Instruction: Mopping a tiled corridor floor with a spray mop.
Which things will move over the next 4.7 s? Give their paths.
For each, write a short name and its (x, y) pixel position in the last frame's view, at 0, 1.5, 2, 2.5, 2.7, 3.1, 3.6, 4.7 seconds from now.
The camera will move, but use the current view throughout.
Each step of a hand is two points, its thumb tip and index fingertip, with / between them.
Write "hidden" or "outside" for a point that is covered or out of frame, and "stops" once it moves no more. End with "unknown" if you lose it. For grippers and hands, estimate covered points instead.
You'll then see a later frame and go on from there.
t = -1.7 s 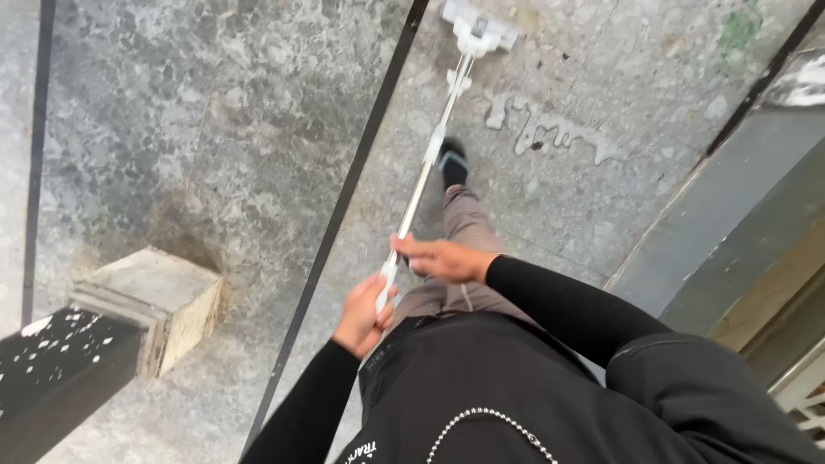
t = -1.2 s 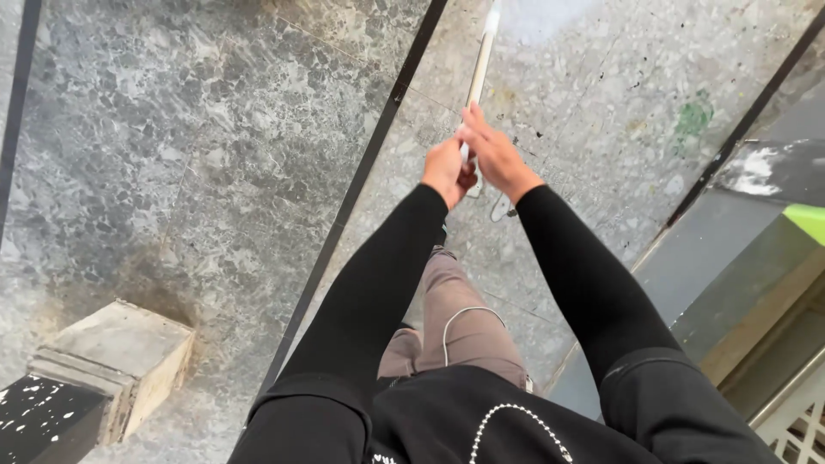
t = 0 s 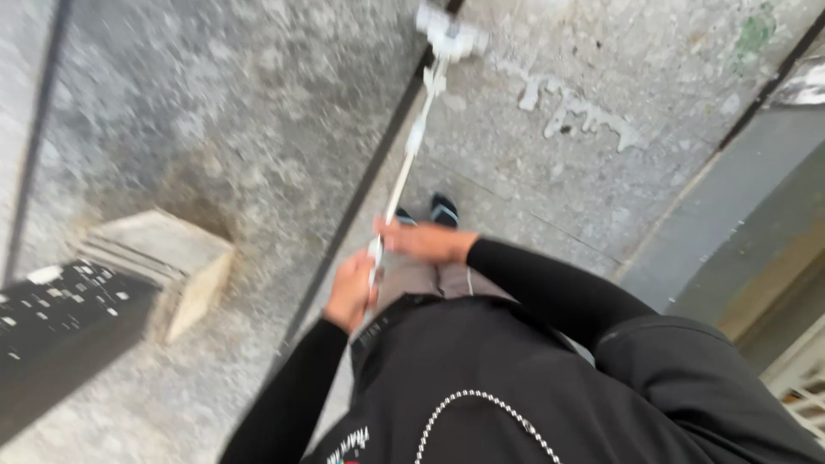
white flat mop with metal handle: (416, 137) (346, 263) (456, 81) (422, 181) (392, 240) (374, 285) (490, 126) (420, 304)
left hand: (369, 258)/(383, 257) (306, 351)/(313, 352) (428, 163)/(431, 176) (372, 277)/(376, 279) (340, 342)/(346, 343) (324, 396)/(334, 391) (456, 227)/(462, 232) (373, 424)/(380, 416)
right hand: (391, 243)/(377, 229) (318, 348)/(312, 330) (446, 203)/(442, 179) (394, 281)/(378, 253) (371, 339)/(346, 316) (358, 384)/(331, 366) (455, 218)/(449, 215) (395, 407)/(375, 390)

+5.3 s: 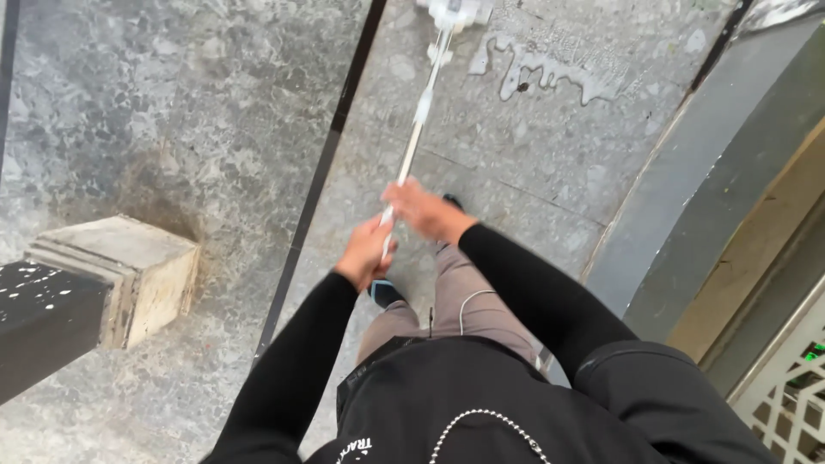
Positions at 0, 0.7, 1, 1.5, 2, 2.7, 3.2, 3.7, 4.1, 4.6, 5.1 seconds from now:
white flat mop with metal handle: (423, 108) (453, 142) (402, 265) (449, 193) (545, 72) (453, 309) (540, 165) (625, 66) (540, 235) (537, 270) (673, 120)
left hand: (390, 219)/(401, 219) (412, 254)/(420, 251) (351, 388)/(361, 377) (411, 314)/(418, 302) (517, 165)/(523, 175) (405, 440)/(413, 426) (510, 282)/(512, 271) (588, 162)/(591, 167) (490, 355)/(492, 344) (487, 396)/(492, 386) (647, 172)/(650, 185)
right hand: (398, 211)/(386, 198) (421, 241)/(412, 223) (371, 373)/(354, 349) (420, 303)/(410, 280) (515, 157)/(507, 141) (428, 417)/(407, 392) (510, 267)/(499, 242) (575, 153)/(575, 129) (498, 330)/(488, 304) (501, 371)/(491, 339) (625, 174)/(618, 163)

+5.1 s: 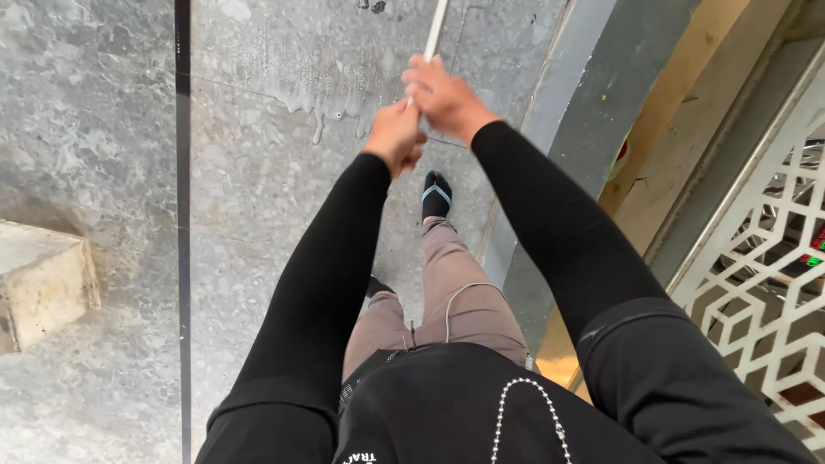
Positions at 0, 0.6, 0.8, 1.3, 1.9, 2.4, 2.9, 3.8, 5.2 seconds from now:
white flat mop with metal handle: (438, 19) (397, 230) (368, 313) (458, 149) (498, 127) (395, 336) (450, 249) (442, 242) (463, 128)
left hand: (415, 93)/(429, 108) (347, 354)/(355, 340) (309, 444)/(324, 428) (419, 272)/(426, 257) (439, 249)/(445, 241) (326, 450)/(334, 448) (404, 347)/(410, 355) (395, 351)/(403, 355) (425, 217)/(428, 231)
right hand: (412, 99)/(406, 86) (371, 343)/(351, 316) (346, 418)/(322, 395) (428, 251)/(419, 230) (448, 228)/(442, 208) (355, 433)/(340, 401) (411, 330)/(418, 298) (411, 325)/(408, 302) (434, 214)/(434, 185)

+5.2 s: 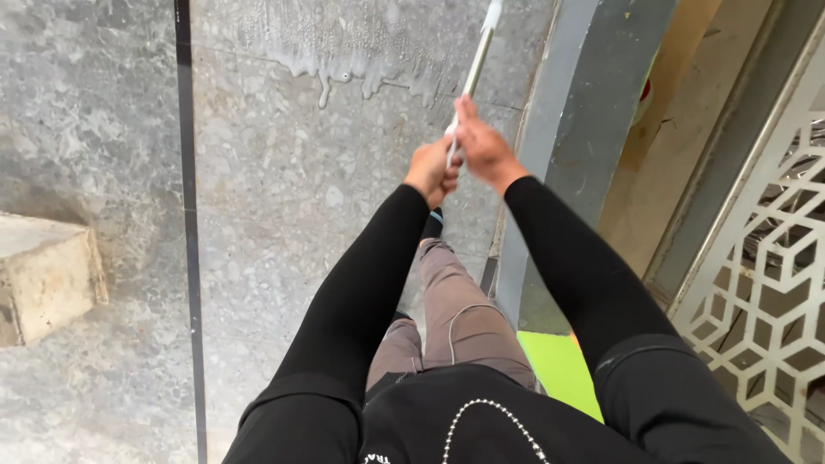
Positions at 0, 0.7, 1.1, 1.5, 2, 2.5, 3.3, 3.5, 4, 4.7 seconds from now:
white flat mop with metal handle: (491, 18) (341, 312) (344, 236) (379, 7) (304, 160) (253, 265) outside outside (188, 236) (181, 3)
left hand: (451, 132)/(456, 147) (295, 454)/(315, 453) (308, 363)/(323, 363) (372, 117)/(378, 136) (286, 292)/(291, 301) (208, 380)/(224, 380) (285, 32)/(290, 48) (250, 115)/(256, 123) (140, 386)/(163, 385) (164, 150)/(176, 159)
right hand: (461, 127)/(459, 98) (335, 436)/(306, 409) (329, 353)/(318, 320) (368, 125)/(371, 104) (287, 296)/(278, 276) (215, 401)/(206, 368) (302, 40)/(306, 9) (263, 114)/(262, 89) (158, 394)/(147, 353) (184, 147)/(181, 107)

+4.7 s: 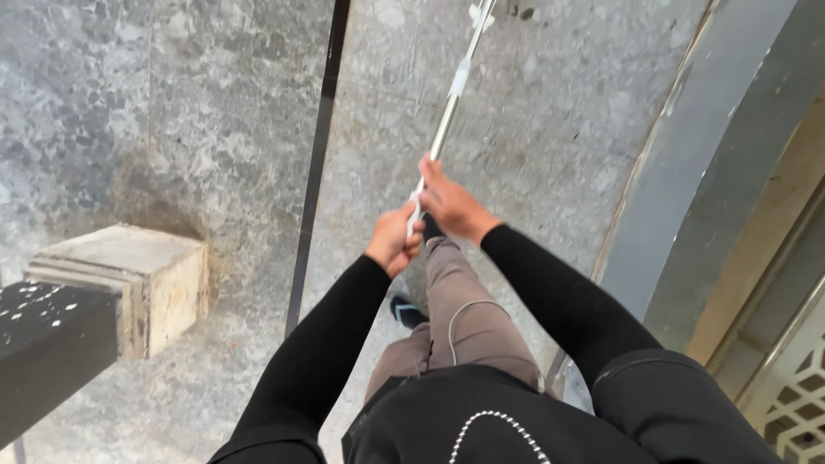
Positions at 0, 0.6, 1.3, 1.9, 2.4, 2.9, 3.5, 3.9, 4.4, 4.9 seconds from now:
white flat mop with metal handle: (460, 77) (380, 155) (302, 243) (318, 10) (261, 262) (222, 344) (291, 273) (308, 367) outside outside
left hand: (412, 201)/(419, 209) (343, 287)/(357, 289) (271, 374)/(288, 372) (309, 136)/(317, 157) (210, 414)/(231, 412) (181, 463)/(198, 463) (298, 348)/(308, 359) (296, 436)/(307, 441) outside outside
right hand: (423, 198)/(424, 162) (360, 277)/(354, 242) (288, 365)/(281, 323) (320, 125)/(326, 102) (253, 382)/(233, 354) (211, 435)/(202, 400) (296, 422)/(299, 389) outside/(306, 439) outside outside

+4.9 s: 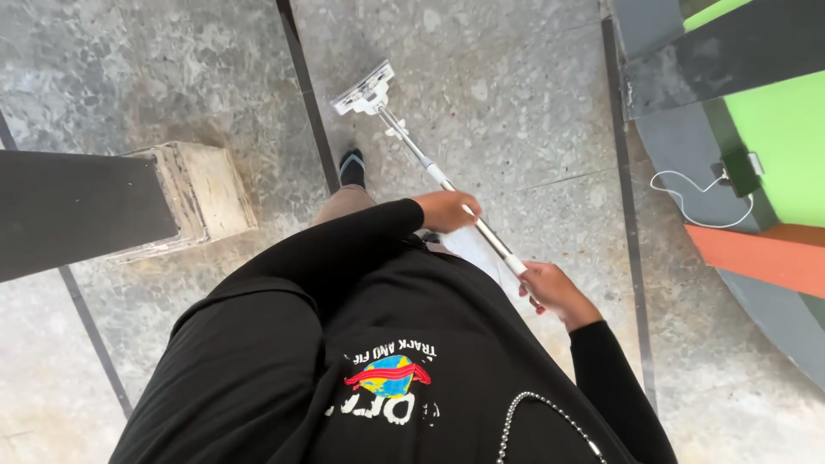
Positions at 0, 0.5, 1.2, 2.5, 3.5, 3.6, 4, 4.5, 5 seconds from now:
white flat mop with metal handle: (436, 174) (312, 31) (320, 119) outside (371, 22) outside outside (465, 79) (463, 38)
left hand: (473, 222)/(476, 219) (368, 154)/(379, 117) (349, 203)/(374, 178) (353, 47)/(352, 6) (426, 132)/(415, 106) (418, 85)/(402, 56) outside (496, 190)/(507, 157) (519, 146)/(502, 113)
right hand: (519, 273)/(509, 272) (371, 130)/(374, 128) (374, 227)/(383, 206) (347, 20)/(355, 15) (424, 116)/(427, 103) (412, 65)/(417, 56) outside (525, 188)/(531, 181) (537, 133)/(539, 121)

